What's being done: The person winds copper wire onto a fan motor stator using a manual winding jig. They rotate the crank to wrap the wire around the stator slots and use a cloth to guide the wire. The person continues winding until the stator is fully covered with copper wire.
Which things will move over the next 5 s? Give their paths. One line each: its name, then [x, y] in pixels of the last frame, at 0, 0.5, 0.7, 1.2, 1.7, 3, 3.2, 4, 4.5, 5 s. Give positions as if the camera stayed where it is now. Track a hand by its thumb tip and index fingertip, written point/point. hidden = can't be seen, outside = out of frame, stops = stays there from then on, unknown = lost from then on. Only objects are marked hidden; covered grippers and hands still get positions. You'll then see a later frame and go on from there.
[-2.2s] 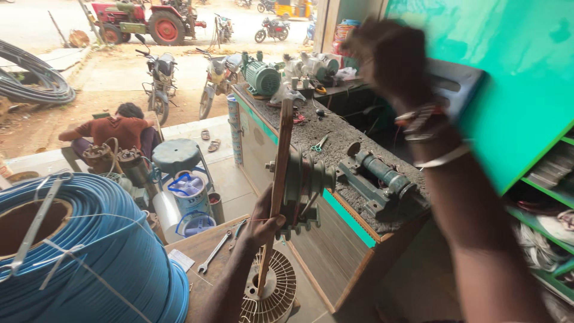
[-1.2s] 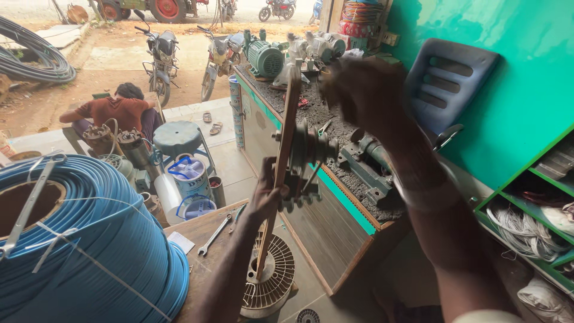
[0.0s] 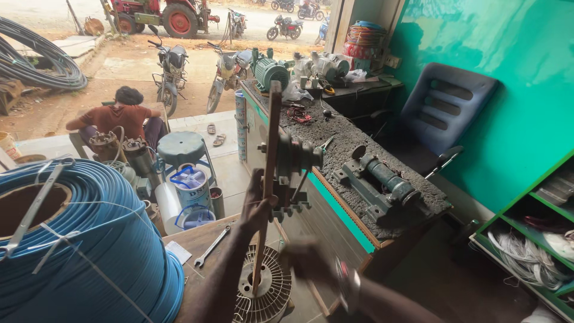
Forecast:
wooden winding jig with stepped formers: [280, 175] [289, 185] [286, 178] [287, 181] [294, 183] [287, 178] [287, 173] [297, 177] [295, 176] [285, 175]
thin copper wire: hidden [301, 169] [300, 161] [301, 165] [309, 167] [301, 166] [301, 159] [316, 162] [309, 164] [299, 162]
left hand: [276, 197]/[270, 175] [284, 209]/[278, 183] [280, 201]/[273, 178] [284, 204]/[280, 178] [285, 208]/[283, 183] [282, 205]/[274, 179] [282, 199]/[275, 177] [290, 202]/[284, 180] [288, 202]/[283, 180] [279, 203]/[274, 178]
right hand: [290, 259]/[287, 261] [297, 160]/[294, 159] [286, 268]/[283, 267] [300, 167]/[297, 159] [336, 101]/[331, 100] [283, 199]/[288, 199] [302, 290]/[306, 287] [339, 205]/[339, 196] [301, 212]/[299, 205] [295, 218]/[296, 218]

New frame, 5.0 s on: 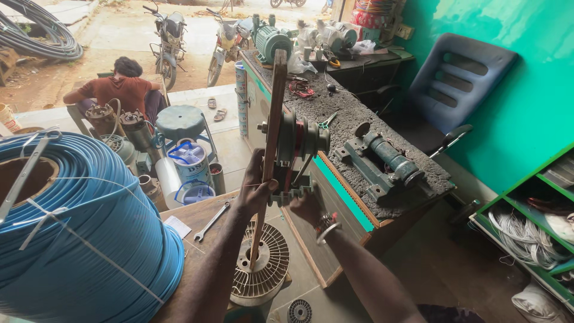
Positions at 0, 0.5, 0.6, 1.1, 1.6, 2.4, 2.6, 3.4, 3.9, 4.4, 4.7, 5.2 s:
wooden winding jig with stepped formers: [283, 153] [280, 150] [284, 155] [285, 153] [285, 157] [287, 167] [278, 157] [289, 158] [296, 169] [299, 165] [284, 158] [292, 159]
thin copper wire: [299, 139] [295, 134] [301, 139] [302, 138] [302, 140] [305, 153] [294, 143] [306, 143] [314, 154] [319, 152] [302, 145] [311, 145]
left hand: [275, 182]/[272, 156] [277, 177]/[271, 153] [279, 183]/[275, 156] [277, 182]/[272, 155] [277, 185]/[272, 158] [276, 196]/[273, 164] [272, 187]/[267, 159] [282, 185]/[276, 157] [287, 196]/[282, 164] [288, 194]/[284, 163] [278, 187]/[274, 158] [285, 188]/[280, 158]
right hand: [294, 196]/[295, 196] [339, 217]/[343, 219] [335, 115]/[338, 115] [299, 191]/[297, 189] [290, 191]/[289, 186] [310, 111]/[300, 111] [288, 198]/[282, 198] [281, 241]/[278, 240] [302, 149]/[299, 147] [342, 137]/[339, 131] [278, 228]/[275, 223] [309, 123]/[307, 116]

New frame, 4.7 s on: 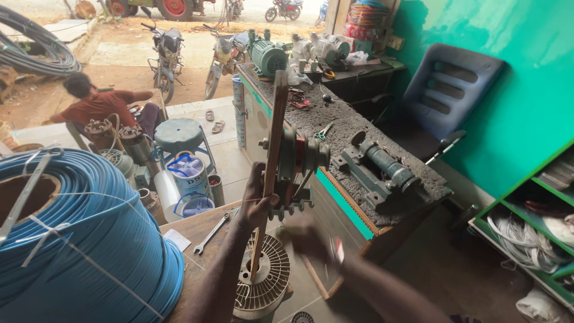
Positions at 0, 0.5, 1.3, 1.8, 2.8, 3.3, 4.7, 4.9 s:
wooden winding jig with stepped formers: [283, 169] [290, 169] [283, 167] [288, 171] [288, 166] [299, 172] [296, 173] [290, 168]
small guiding cloth: hidden hidden hidden [316, 97] [322, 106] [325, 110] hidden hidden
thin copper wire: [300, 155] [308, 155] [300, 152] [305, 156] [305, 153] [319, 159] [317, 159] [306, 153]
left hand: [277, 197]/[273, 168] [284, 198]/[278, 168] [278, 193]/[273, 169] [278, 198]/[276, 172] [281, 194]/[277, 171] [289, 198]/[288, 173] [286, 197]/[285, 172] [284, 195]/[282, 169]
right hand: [278, 238]/[275, 233] [306, 134]/[303, 127] [290, 220]/[284, 217] [328, 119]/[332, 119] [289, 182]/[286, 182] [331, 125]/[328, 125] [332, 144]/[328, 144] [308, 144]/[307, 140]

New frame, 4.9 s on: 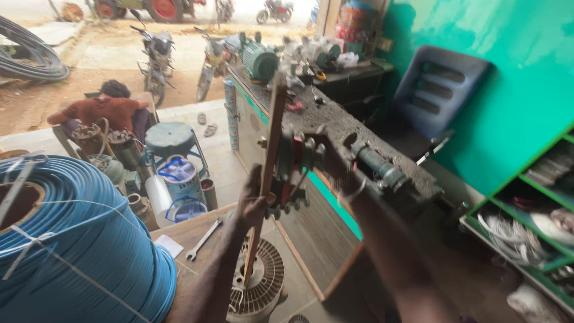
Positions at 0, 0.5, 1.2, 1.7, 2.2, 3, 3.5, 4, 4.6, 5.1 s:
small guiding cloth: hidden [328, 106] [281, 268] [296, 221] [308, 184] [319, 101] [284, 281] hidden hidden [303, 289]
thin copper wire: [298, 155] [308, 162] [300, 159] [293, 163] [294, 153] [301, 159] [298, 150] [297, 159] [301, 162] [299, 158]
right hand: [300, 146]/[299, 142] [352, 98]/[347, 103] [284, 269]/[285, 271] [290, 160]/[288, 153] [295, 190]/[292, 183] [328, 113]/[319, 119] [292, 263]/[290, 272] [285, 175]/[285, 175] [301, 125]/[306, 125] [319, 275]/[317, 271]

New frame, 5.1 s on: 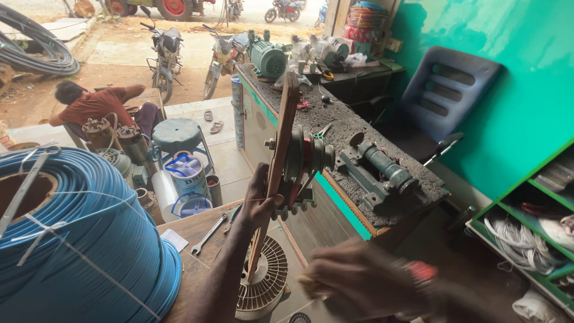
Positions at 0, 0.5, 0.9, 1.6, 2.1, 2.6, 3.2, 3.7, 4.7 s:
small guiding cloth: [309, 286] hidden hidden hidden [324, 116] [287, 280] [306, 189] [320, 119] [283, 299]
right hand: [324, 273]/[322, 268] [281, 219]/[284, 218] [325, 147]/[333, 147] [290, 215]/[289, 209] [329, 135]/[324, 137] [295, 273]/[293, 274] [289, 218]/[290, 212] [324, 126]/[322, 121] [299, 296]/[293, 294]

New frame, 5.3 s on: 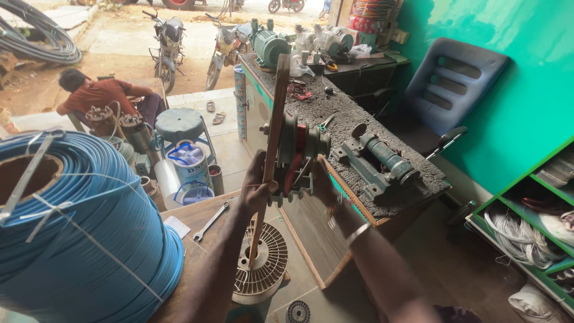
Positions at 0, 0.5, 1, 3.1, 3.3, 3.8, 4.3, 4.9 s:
wooden winding jig with stepped formers: [284, 155] [294, 157] [289, 154] [293, 157] [294, 164] [297, 159] [288, 156] [287, 155]
thin copper wire: [300, 142] [312, 146] [305, 143] [312, 144] [311, 152] [317, 143] [305, 143] [305, 141]
left hand: [277, 184]/[276, 157] [284, 186]/[284, 163] [279, 185]/[283, 154] [284, 186]/[284, 162] [286, 192]/[285, 165] [287, 187]/[287, 162] [279, 184]/[279, 160] [279, 183]/[280, 158]
right hand: [294, 170]/[299, 149] [299, 198]/[295, 188] [297, 199]/[293, 194] [344, 124]/[332, 118] [308, 145]/[307, 141] [351, 169]/[337, 174] [298, 184]/[295, 182] [327, 182]/[329, 183]

